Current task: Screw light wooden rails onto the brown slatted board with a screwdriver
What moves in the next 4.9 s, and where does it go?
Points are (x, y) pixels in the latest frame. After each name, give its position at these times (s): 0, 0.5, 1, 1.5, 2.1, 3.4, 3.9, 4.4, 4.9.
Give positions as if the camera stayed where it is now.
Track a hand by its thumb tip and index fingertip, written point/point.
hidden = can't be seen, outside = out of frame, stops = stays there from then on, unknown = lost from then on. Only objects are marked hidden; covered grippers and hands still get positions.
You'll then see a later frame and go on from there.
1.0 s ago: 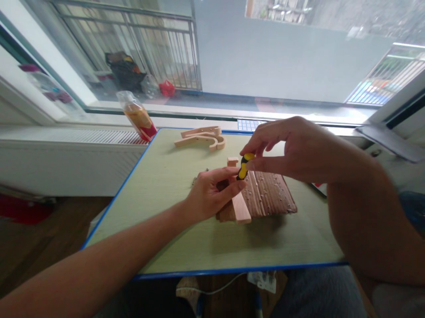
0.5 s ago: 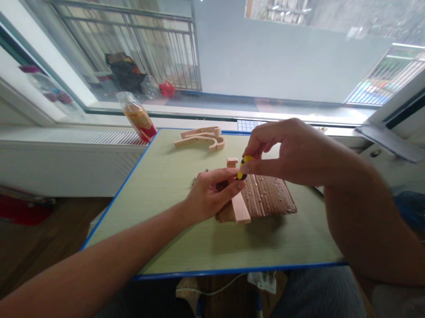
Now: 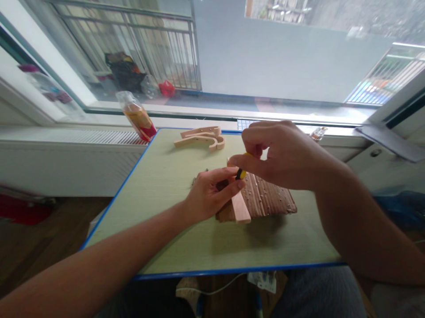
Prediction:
left hand: (246, 184)/(243, 183) (242, 185)/(243, 180) (242, 185)/(243, 177) (243, 185)/(242, 180) (242, 185)/(241, 183) (243, 185)/(241, 182) (241, 184)/(242, 182) (241, 184)/(243, 179) (243, 185)/(245, 173)
right hand: (240, 160)/(260, 158) (242, 167)/(237, 156) (246, 166)/(241, 164) (240, 165)/(253, 163) (237, 167)/(244, 156) (238, 163)/(251, 162) (236, 164)/(244, 157) (246, 167)/(239, 167) (242, 167)/(249, 164)

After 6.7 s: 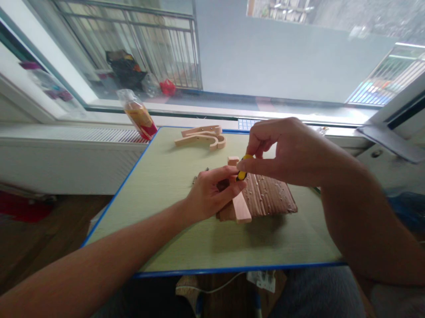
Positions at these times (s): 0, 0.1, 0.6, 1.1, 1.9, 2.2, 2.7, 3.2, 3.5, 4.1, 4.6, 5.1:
right hand: (243, 166)/(255, 162) (243, 166)/(257, 162) (239, 159)/(263, 159) (254, 163)/(241, 160) (244, 165)/(256, 162) (243, 160)/(260, 159) (249, 167)/(240, 160) (247, 166)/(249, 166) (243, 166)/(254, 163) (253, 167)/(241, 163) (245, 169)/(248, 166) (241, 167)/(253, 164)

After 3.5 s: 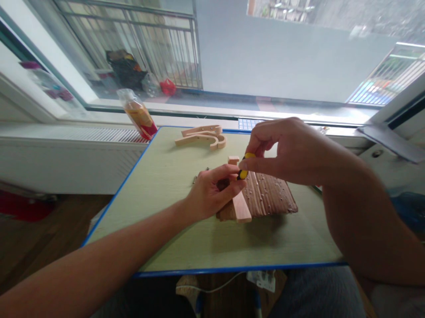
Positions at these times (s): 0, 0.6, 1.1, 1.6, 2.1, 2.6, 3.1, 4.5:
right hand: (244, 166)/(255, 163) (254, 166)/(242, 163) (246, 168)/(248, 166) (241, 167)/(254, 163) (240, 167)/(249, 160) (252, 167)/(245, 168) (246, 167)/(254, 164) (250, 163)/(244, 162)

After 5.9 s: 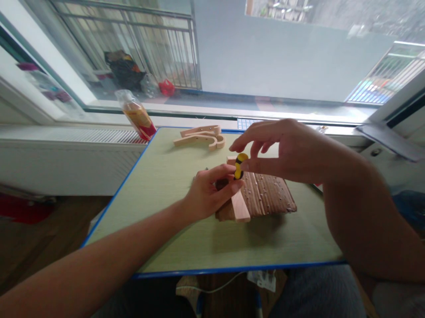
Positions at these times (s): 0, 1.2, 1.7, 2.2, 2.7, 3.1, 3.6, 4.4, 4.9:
right hand: (242, 168)/(238, 159) (240, 168)/(243, 159) (249, 167)/(243, 167) (244, 168)/(249, 164) (242, 168)/(253, 165) (239, 160)/(259, 159) (239, 168)/(242, 160) (242, 168)/(243, 164) (241, 167)/(252, 163)

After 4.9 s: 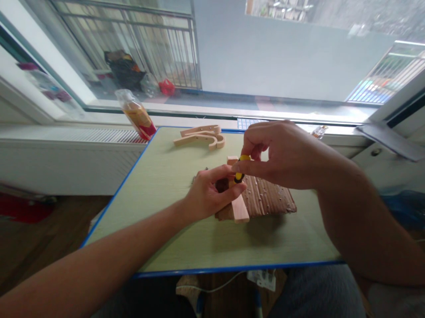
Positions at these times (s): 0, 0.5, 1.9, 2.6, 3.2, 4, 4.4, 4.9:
left hand: (244, 187)/(241, 182) (244, 185)/(241, 183) (249, 193)/(241, 182) (246, 191)/(240, 185) (249, 192)/(241, 185) (252, 190)/(240, 186) (253, 190)/(246, 179) (249, 186)/(245, 183)
right hand: (239, 167)/(250, 163) (235, 163)/(255, 159) (233, 170)/(242, 164) (231, 173)/(251, 168) (251, 173)/(243, 175) (235, 163)/(254, 168) (237, 164)/(253, 159) (251, 168)/(246, 163)

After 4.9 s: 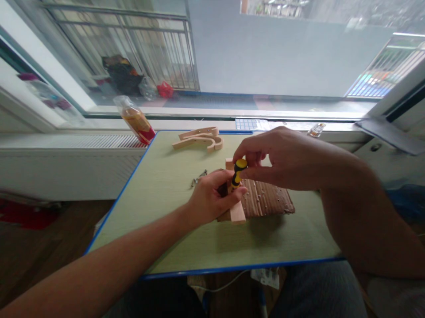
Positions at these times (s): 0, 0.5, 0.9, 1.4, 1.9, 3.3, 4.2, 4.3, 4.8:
yellow and black screwdriver: (237, 176) (241, 162) (290, 124) (265, 150) (264, 150) (239, 141) stops
curved light wooden rail: (195, 139) (195, 139) (195, 139) (204, 139) (206, 140) (254, 195) (251, 205) (251, 203) (254, 210)
left hand: (244, 189)/(240, 186) (246, 189)/(240, 172) (230, 169)/(238, 158) (209, 139)/(210, 135) (213, 136)/(212, 130) (228, 171)/(226, 154) (227, 175)/(225, 159) stops
right hand: (243, 172)/(239, 167) (233, 171)/(242, 170) (281, 117)/(281, 130) (260, 155)/(253, 153) (258, 155)/(252, 151) (249, 157)/(246, 157) (241, 162)/(238, 163) (243, 162)/(239, 162) (244, 166)/(239, 165)

